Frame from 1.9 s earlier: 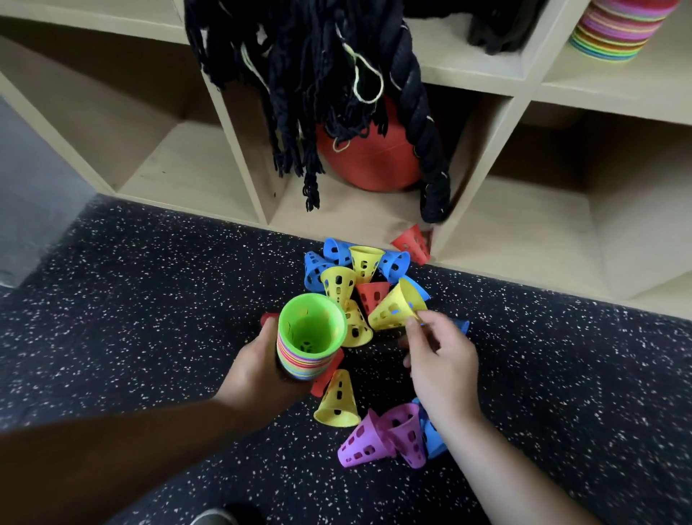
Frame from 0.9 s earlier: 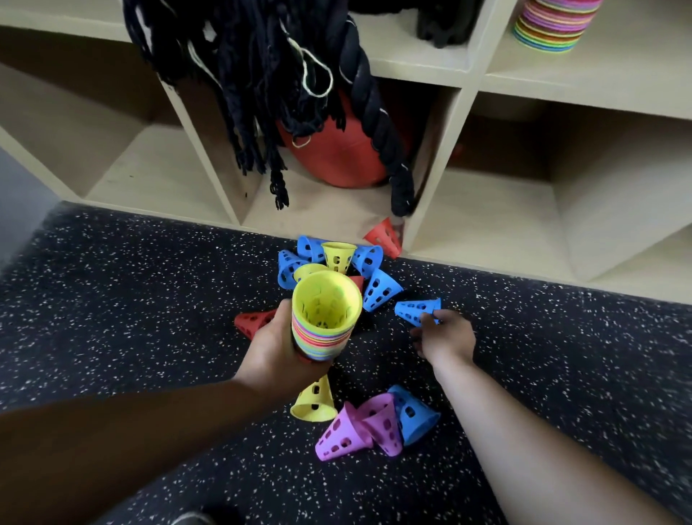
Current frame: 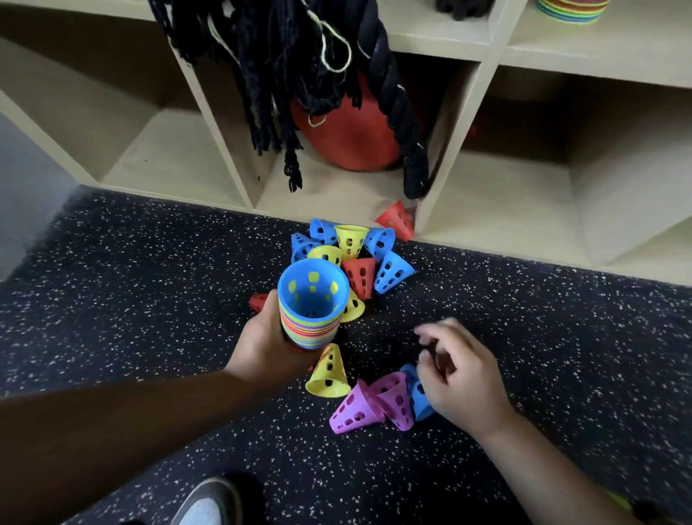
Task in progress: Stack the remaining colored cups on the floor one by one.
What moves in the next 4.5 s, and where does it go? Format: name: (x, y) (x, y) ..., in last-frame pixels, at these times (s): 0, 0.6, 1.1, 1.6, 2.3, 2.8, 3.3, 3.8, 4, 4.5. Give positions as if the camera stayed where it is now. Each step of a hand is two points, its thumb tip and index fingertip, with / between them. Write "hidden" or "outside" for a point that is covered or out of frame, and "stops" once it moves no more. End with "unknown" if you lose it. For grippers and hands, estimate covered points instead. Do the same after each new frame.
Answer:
stack of multicolored cups: (311, 311) (316, 357) (326, 360) (322, 352) (319, 354) (319, 349) (295, 357) (278, 379) (273, 393) (264, 372)
blue perforated cup: (314, 290) (320, 340) (331, 346) hidden hidden hidden hidden hidden hidden hidden
blue perforated cup: (417, 393) (431, 402) (411, 303) (326, 329) (323, 332) hidden hidden hidden hidden hidden
purple perforated cup: (395, 398) (395, 398) (395, 398) (395, 398) (403, 349) (323, 323) (298, 332) (282, 362) (277, 375) hidden
purple perforated cup: (356, 410) (356, 410) (356, 410) (356, 410) (356, 410) (356, 410) (341, 416) (356, 350) (313, 315) (271, 348)
yellow perforated cup: (329, 373) (329, 373) (329, 373) (329, 373) (329, 373) (329, 373) (329, 373) (329, 373) (329, 373) (358, 353)
left hand: (334, 338)/(304, 301) (332, 396)/(308, 346) (336, 393)/(310, 343) (333, 383)/(306, 332) (332, 389)/(306, 336) (335, 386)/(307, 336) (310, 396)/(281, 350) (291, 417)/(268, 365) (287, 425)/(264, 373) (280, 407)/(252, 363)
right hand: (428, 347)/(418, 329) (442, 411)/(438, 388) (455, 294)/(440, 280) (397, 379)/(401, 349) (421, 356)/(415, 348) (367, 336)/(361, 310) (347, 414)/(357, 410) (373, 364)/(373, 360) (344, 327)/(341, 323) (320, 362)/(323, 340)

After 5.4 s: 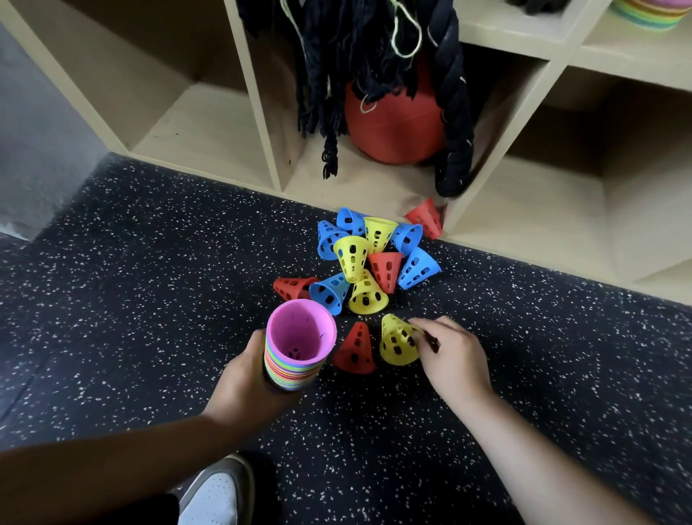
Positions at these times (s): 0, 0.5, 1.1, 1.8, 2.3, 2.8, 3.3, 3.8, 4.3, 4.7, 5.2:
stack of multicolored cups: (297, 350) (298, 368) (282, 354) (287, 346) (283, 311) (300, 305) (298, 292) (280, 310) (277, 310) (281, 319) (287, 327)
purple perforated cup: (301, 332) (282, 355) hidden hidden hidden hidden hidden hidden hidden hidden hidden
yellow perforated cup: (398, 340) (316, 324) (284, 338) (294, 337) hidden hidden hidden hidden hidden hidden hidden
red perforated cup: (356, 350) (356, 350) (340, 333) (324, 253) (282, 291) (307, 283) (298, 264) (280, 287) (278, 290) (286, 302) (286, 314)
yellow perforated cup: (367, 294) (367, 294) (367, 294) (367, 294) (367, 294) (367, 294) (367, 294) (367, 294) (368, 296) (347, 256) (331, 302)
left hand: (307, 386)/(285, 338) (317, 387)/(294, 341) (295, 383)/(280, 352) (296, 376)/(279, 332) (300, 343)/(283, 305) (302, 341)/(289, 284) (307, 342)/(292, 279) (288, 355)/(278, 301) (284, 354)/(270, 296) (285, 357)/(272, 301) (298, 354)/(284, 296)
right hand: (416, 335)/(411, 318) (344, 294)/(335, 271) (353, 335)/(355, 339) (365, 259)/(353, 244) (355, 298)/(355, 268) (313, 339)/(317, 286) (300, 328)/(312, 274) (380, 306)/(381, 280) (386, 289)/(378, 290) (374, 245)/(368, 229) (342, 299)/(329, 284)

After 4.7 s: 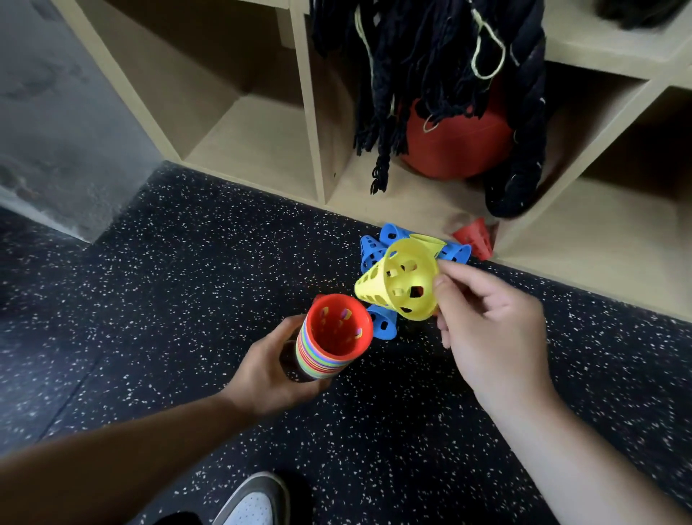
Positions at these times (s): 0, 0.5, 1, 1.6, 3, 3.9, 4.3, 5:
stack of multicolored cups: (329, 341) (335, 351) (338, 338) (332, 333) (281, 330) (331, 337) (339, 332) (326, 308)
yellow perforated cup: (400, 280) (380, 327) (365, 308) (343, 316) hidden hidden hidden hidden
blue perforated cup: (383, 323) (383, 323) (383, 323) (400, 320) (284, 313) (348, 327) (353, 318) hidden
red perforated cup: (330, 305) (330, 305) (330, 305) (330, 305) (330, 305) (405, 293) (398, 291) (334, 295)
left hand: (331, 382)/(320, 321) (344, 379)/(333, 318) (348, 368)/(331, 306) (343, 373)/(326, 314) (291, 371)/(276, 313) (332, 373)/(322, 311) (344, 364)/(332, 307) (336, 344)/(319, 294)
right hand: (440, 277)/(434, 259) (397, 329)/(386, 313) (386, 286)/(382, 290) (414, 320)/(409, 325) (358, 305)/(353, 293) (433, 278)/(420, 262) (422, 285)/(405, 271) (407, 288)/(399, 271)

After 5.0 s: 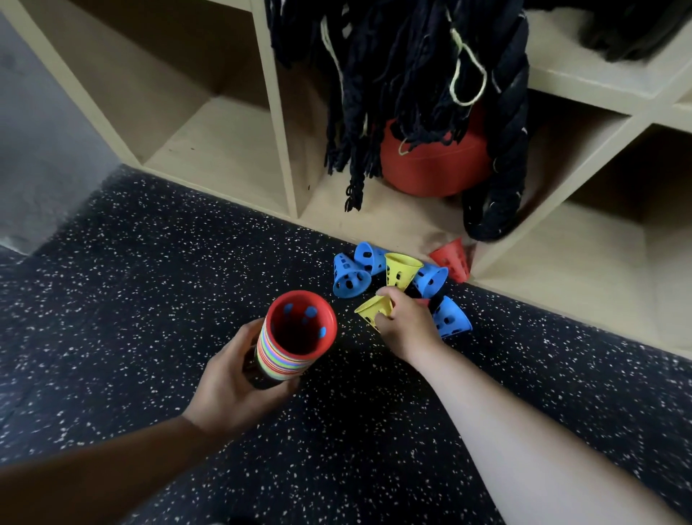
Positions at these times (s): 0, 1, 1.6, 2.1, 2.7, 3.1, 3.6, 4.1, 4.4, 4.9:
stack of multicolored cups: (290, 342) (363, 376) (369, 354) (379, 338) (366, 320) (359, 321) (350, 321) (336, 326) (327, 321) (308, 316)
yellow perforated cup: (375, 311) (363, 350) (375, 334) hidden hidden hidden hidden hidden hidden hidden
blue perforated cup: (451, 318) (467, 361) (496, 327) (383, 317) (372, 301) hidden hidden hidden hidden hidden
red perforated cup: (423, 303) (423, 303) (423, 303) (442, 333) (464, 281) (363, 307) (354, 307) hidden hidden hidden
yellow perforated cup: (401, 271) (401, 271) (401, 271) (401, 271) (401, 271) (401, 271) (404, 275) (358, 295) (333, 305) (316, 301)
left hand: (299, 384)/(283, 325) (373, 432)/(364, 361) (368, 401)/(361, 341) (384, 384)/(373, 327) (368, 363)/(356, 315) (360, 360)/(354, 305) (346, 362)/(341, 306) (345, 363)/(332, 308) (335, 363)/(321, 306) (314, 360)/(301, 303)
right hand: (381, 313)/(374, 294) (478, 378)/(504, 358) (509, 371)/(512, 363) (458, 325)/(467, 295) (484, 314)/(479, 308) (427, 295)/(424, 272) (410, 277)/(409, 277) (377, 331)/(376, 302) (378, 288)/(371, 279) (363, 266)/(359, 264)

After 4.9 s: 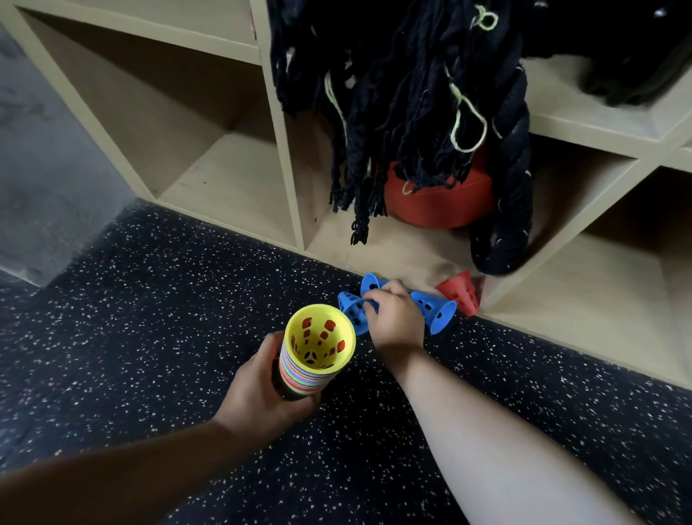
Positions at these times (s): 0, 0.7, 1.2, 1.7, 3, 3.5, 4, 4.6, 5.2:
stack of multicolored cups: (311, 355) (325, 348) (311, 344) (331, 353) (347, 352) (364, 344) (365, 347) (377, 353) (447, 373)
blue perforated cup: (355, 312) (335, 331) (320, 327) (336, 340) hidden hidden hidden hidden hidden
blue perforated cup: (374, 285) (374, 285) (376, 302) (374, 303) (357, 338) hidden hidden hidden hidden
blue perforated cup: (435, 312) (435, 312) (435, 312) hidden (437, 289) (372, 327) (372, 332) (386, 335) hidden
red perforated cup: (461, 292) (461, 292) (461, 292) (461, 292) (461, 292) (461, 292) (455, 286) (508, 272) (462, 334)
left hand: (318, 402)/(305, 341) (326, 390)/(313, 341) (313, 388)/(299, 337) (339, 393)/(327, 334) (351, 395)/(338, 340) (366, 386)/(354, 333) (366, 390)/(356, 336) (379, 401)/(364, 344) (453, 447)/(425, 377)
right hand: (369, 300)/(365, 298) (388, 288)/(383, 281) (394, 292)/(391, 300) (397, 298)/(386, 307) (452, 306)/(449, 295) (461, 309)/(458, 283) (456, 283)/(463, 271) (535, 311)/(529, 302) (565, 427)/(556, 339)

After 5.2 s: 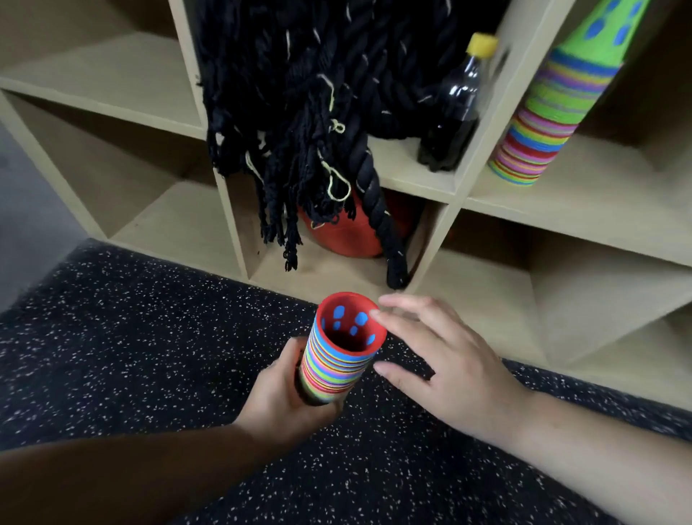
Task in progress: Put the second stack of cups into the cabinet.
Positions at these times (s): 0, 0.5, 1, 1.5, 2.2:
stack of multicolored cups: (338, 352) (467, 263) (691, 158) outside (675, 123)
red perforated cup: (350, 325) (531, 210) hidden hidden hidden
left hand: (342, 403)/(323, 356) (436, 340)/(423, 261) outside outside outside
right hand: (378, 357)/(376, 308) (530, 284)/(580, 174) (681, 220)/outside (657, 192)/(681, 172) (609, 179)/(606, 185)

